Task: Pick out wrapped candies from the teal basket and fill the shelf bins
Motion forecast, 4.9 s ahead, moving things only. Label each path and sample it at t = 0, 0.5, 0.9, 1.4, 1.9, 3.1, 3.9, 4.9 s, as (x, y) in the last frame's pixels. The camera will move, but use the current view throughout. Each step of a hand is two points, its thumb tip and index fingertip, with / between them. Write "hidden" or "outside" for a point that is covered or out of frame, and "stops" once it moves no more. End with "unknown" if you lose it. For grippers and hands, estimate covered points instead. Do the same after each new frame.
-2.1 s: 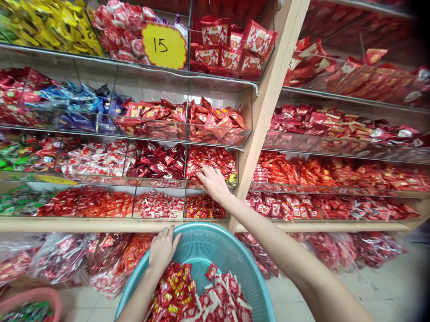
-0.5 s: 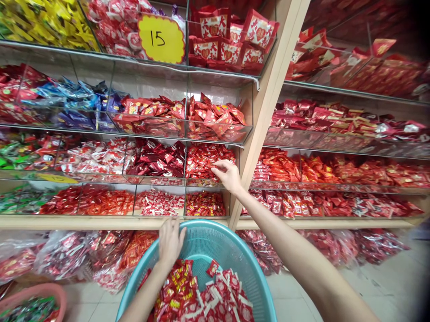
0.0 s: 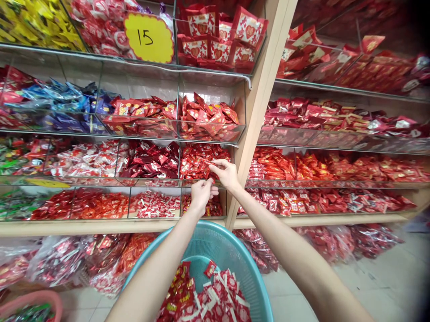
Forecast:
small red wrapped candy: hidden hidden hidden (212, 171) (210, 235) (198, 264) (190, 258) hidden
left hand: (213, 177)/(214, 184) (208, 182)/(209, 188) (211, 181)/(211, 183) (214, 177)/(215, 182) (209, 264)/(201, 265) (178, 228)/(181, 226) (173, 228)/(167, 236) (170, 230)/(166, 235)
right hand: (210, 165)/(210, 163) (216, 163)/(218, 161) (213, 166)/(215, 164) (217, 165)/(219, 163) (216, 230)/(215, 226) (198, 264)/(200, 262) (192, 253)/(193, 249) (204, 166)/(209, 159)

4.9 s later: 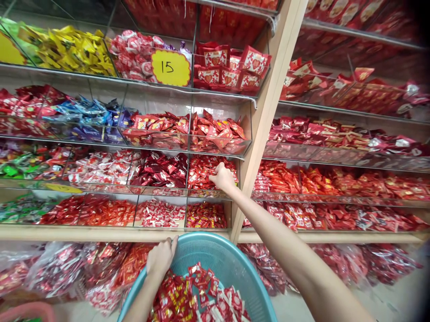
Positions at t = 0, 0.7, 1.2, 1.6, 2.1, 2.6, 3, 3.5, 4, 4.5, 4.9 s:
small bunch of red wrapped candies: hidden hidden hidden (212, 174) (205, 248) (205, 262) (196, 267) hidden hidden hidden hidden
right hand: (212, 176)/(217, 170) (201, 171)/(208, 162) (201, 171)/(209, 161) (202, 168)/(210, 165) (206, 246)/(207, 235) (209, 271)/(206, 256) (196, 274)/(196, 257) (216, 187)/(214, 179) (218, 177)/(213, 164) (216, 169)/(215, 166) (217, 166)/(216, 162)

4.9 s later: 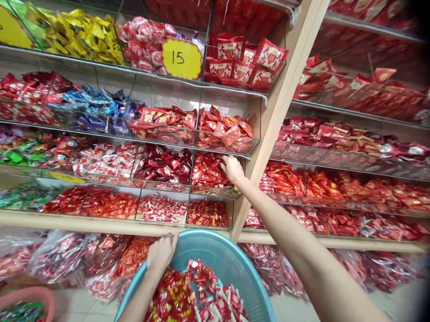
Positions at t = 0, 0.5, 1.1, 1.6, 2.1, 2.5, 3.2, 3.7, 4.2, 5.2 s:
small bunch of red wrapped candies: hidden (225, 165) (225, 174) (202, 259) (199, 269) hidden hidden hidden hidden hidden
small red wrapped candy: hidden hidden hidden hidden hidden (209, 253) (207, 255) (201, 264) hidden hidden
right hand: (222, 164)/(220, 160) (225, 162)/(223, 157) (229, 175)/(226, 168) (206, 259)/(199, 253) (207, 269)/(199, 263) (208, 256)/(205, 251) (208, 260)/(207, 256) (204, 267)/(203, 265) (217, 264)/(215, 261) (198, 268)/(198, 269)

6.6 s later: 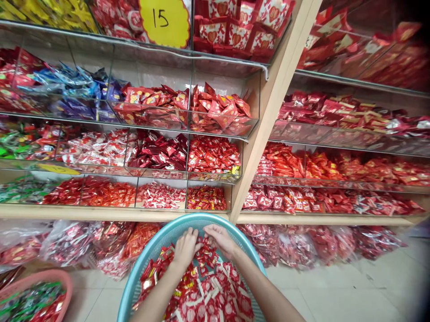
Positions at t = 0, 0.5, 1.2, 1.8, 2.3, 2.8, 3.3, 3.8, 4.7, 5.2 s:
small bunch of red wrapped candies: hidden hidden hidden hidden (227, 152) (209, 184) (199, 247) (197, 247) hidden hidden
left hand: (199, 241)/(198, 234) (181, 226)/(177, 216) stops
right hand: (206, 228)/(204, 231) (211, 207)/(210, 205) (222, 167)/(224, 153) (224, 155)/(223, 154) (224, 155)/(224, 150) (207, 190)/(204, 183) (195, 256)/(204, 254) (194, 252)/(201, 253) (215, 247)/(222, 248) (198, 247)/(202, 246)

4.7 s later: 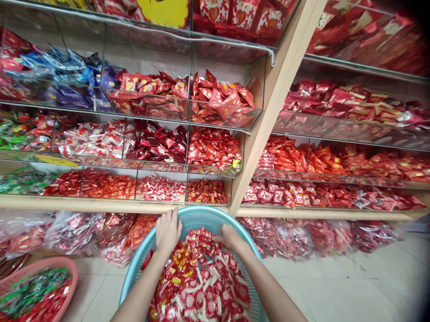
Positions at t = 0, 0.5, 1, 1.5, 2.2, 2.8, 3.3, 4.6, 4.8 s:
right hand: (214, 238)/(220, 239) (197, 238)/(201, 238) (207, 215)/(205, 210) (223, 165)/(219, 164) (217, 152)/(215, 151) (205, 153)/(211, 148) (210, 157)/(211, 151) (214, 154)/(214, 150) (216, 155)/(216, 151)

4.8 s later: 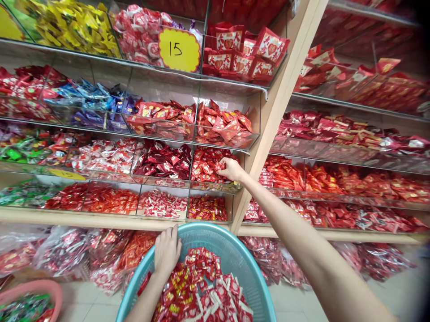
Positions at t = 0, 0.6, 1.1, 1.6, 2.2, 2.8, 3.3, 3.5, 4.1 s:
small bunch of red wrapped candies: (221, 166) (227, 170) (201, 228) (196, 246) (200, 249) hidden hidden hidden hidden
right hand: (219, 172)/(220, 168) (223, 175)/(224, 171) (200, 235)/(200, 230) (193, 255)/(196, 246) (199, 256)/(204, 248) (199, 236)/(208, 236) (206, 183)/(204, 164) (207, 183)/(204, 166) (207, 178)/(206, 170)

